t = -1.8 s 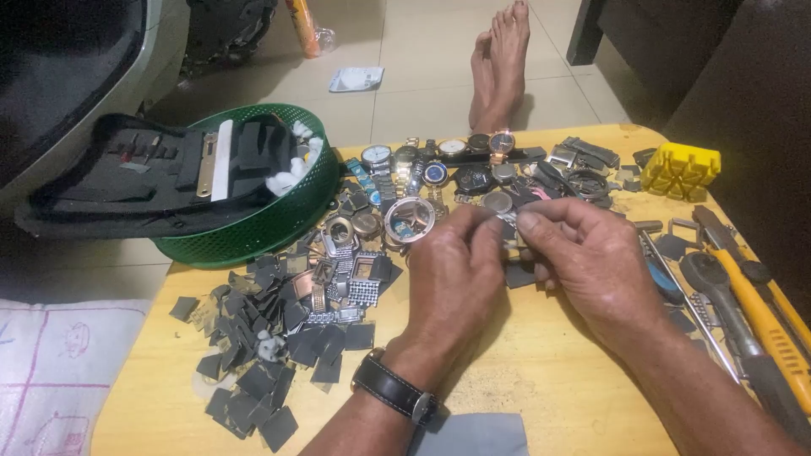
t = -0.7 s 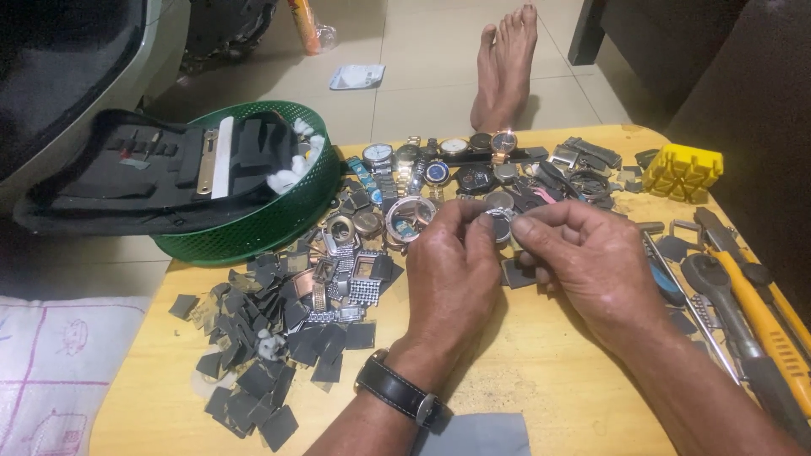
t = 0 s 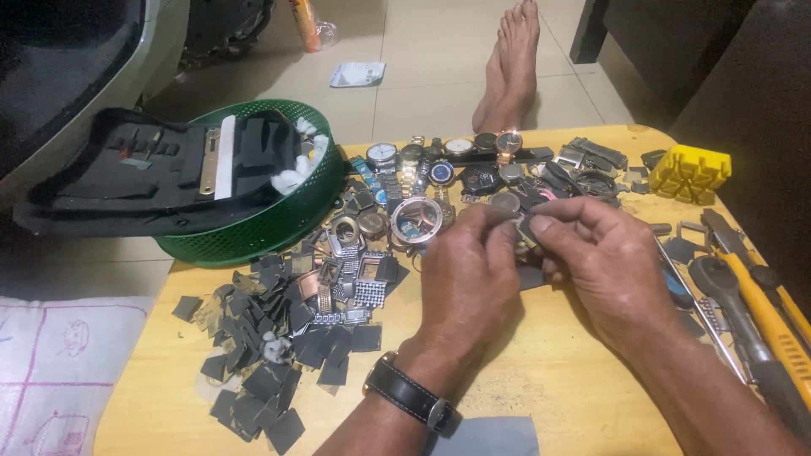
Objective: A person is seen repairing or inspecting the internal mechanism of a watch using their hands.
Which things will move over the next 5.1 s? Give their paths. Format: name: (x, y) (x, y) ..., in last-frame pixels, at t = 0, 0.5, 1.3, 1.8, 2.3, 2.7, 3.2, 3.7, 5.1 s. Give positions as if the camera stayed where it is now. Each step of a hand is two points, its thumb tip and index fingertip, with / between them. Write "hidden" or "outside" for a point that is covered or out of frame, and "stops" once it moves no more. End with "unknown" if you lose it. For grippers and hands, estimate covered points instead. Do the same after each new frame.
left hand: (504, 231)/(512, 216) (502, 231)/(510, 214) (507, 232)/(514, 223) (509, 232)/(519, 228) (510, 234)/(518, 226) (513, 237)/(522, 230) (496, 224)/(504, 219) (506, 232)/(510, 229) (512, 235)/(524, 224)
right hand: (543, 231)/(539, 214) (546, 229)/(543, 207) (544, 230)/(542, 213) (546, 227)/(544, 212) (541, 230)/(539, 214) (545, 229)/(545, 211) (538, 236)/(534, 215) (545, 229)/(541, 209) (548, 225)/(558, 190)

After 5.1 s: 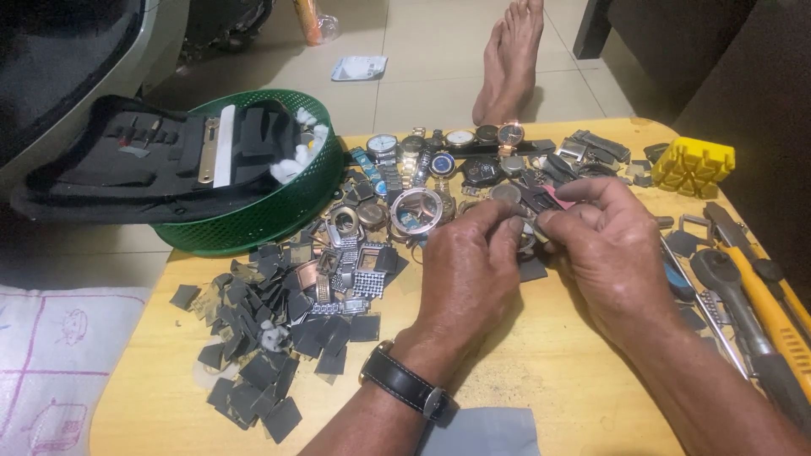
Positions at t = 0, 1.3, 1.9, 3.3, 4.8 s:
left hand: (514, 231)/(525, 220) (517, 227)/(526, 212) (509, 221)/(520, 198) (523, 239)/(519, 202) (521, 233)/(521, 219)
right hand: (550, 220)/(560, 186) (548, 217)/(544, 193) (534, 225)/(529, 201) (547, 217)/(543, 195) (559, 206)/(552, 200)

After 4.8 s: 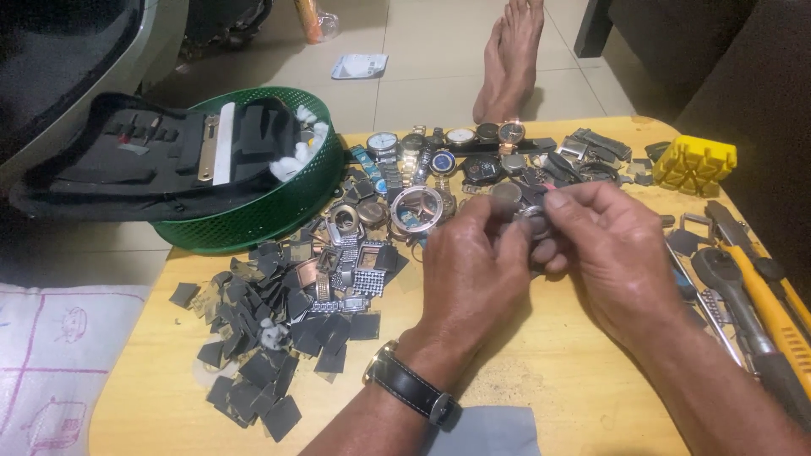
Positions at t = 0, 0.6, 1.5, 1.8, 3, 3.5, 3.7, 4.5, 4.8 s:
left hand: (521, 231)/(520, 217) (512, 228)/(500, 180) (521, 231)/(529, 238) (515, 231)/(519, 231) (529, 236)/(529, 243) (525, 243)/(527, 246) (531, 244)/(532, 250) (540, 247)/(544, 250) (540, 245)/(541, 252)
right hand: (558, 204)/(551, 198) (547, 214)/(538, 213) (541, 217)/(535, 216) (542, 226)/(529, 221) (549, 213)/(537, 210) (549, 215)/(548, 204) (553, 215)/(553, 202) (561, 205)/(559, 199) (556, 211)/(554, 204)

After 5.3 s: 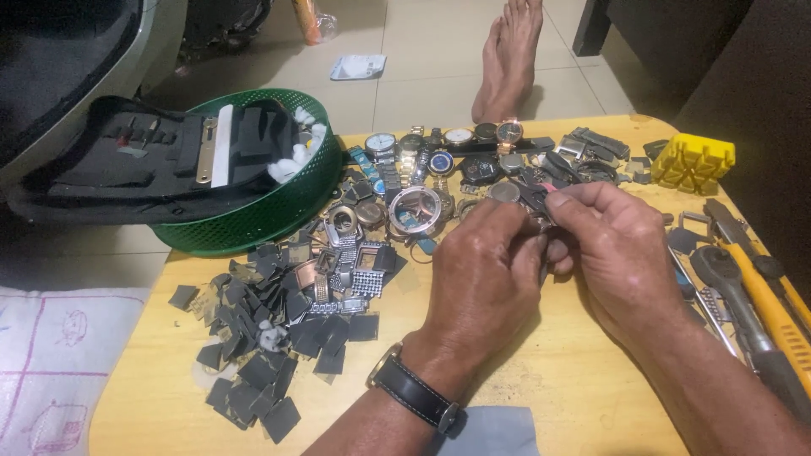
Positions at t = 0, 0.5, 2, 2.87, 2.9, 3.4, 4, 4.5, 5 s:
left hand: (533, 243)/(529, 250) (533, 229)/(532, 223) (534, 238)/(535, 255) (533, 237)/(536, 249) (535, 239)/(538, 251) (526, 229)/(530, 240) (525, 225)/(531, 233) (533, 226)/(537, 243) (522, 231)/(525, 240)
right hand: (560, 206)/(554, 203) (562, 196)/(552, 199) (554, 209)/(549, 199) (553, 210)/(547, 202) (553, 209)/(547, 202) (569, 197)/(561, 191) (554, 208)/(549, 199) (556, 202)/(550, 195) (544, 215)/(539, 196)

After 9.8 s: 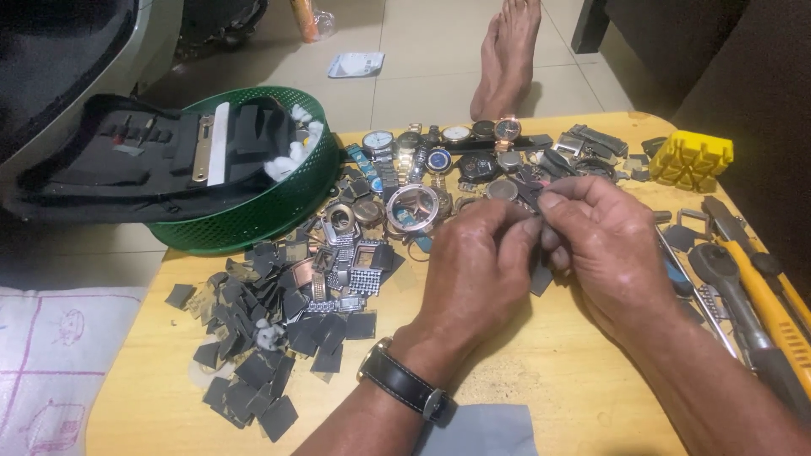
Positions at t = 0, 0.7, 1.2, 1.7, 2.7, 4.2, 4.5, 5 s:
left hand: (528, 228)/(534, 246) (532, 232)/(539, 250) (533, 232)/(543, 241) (516, 219)/(528, 223) (521, 224)/(532, 233) stops

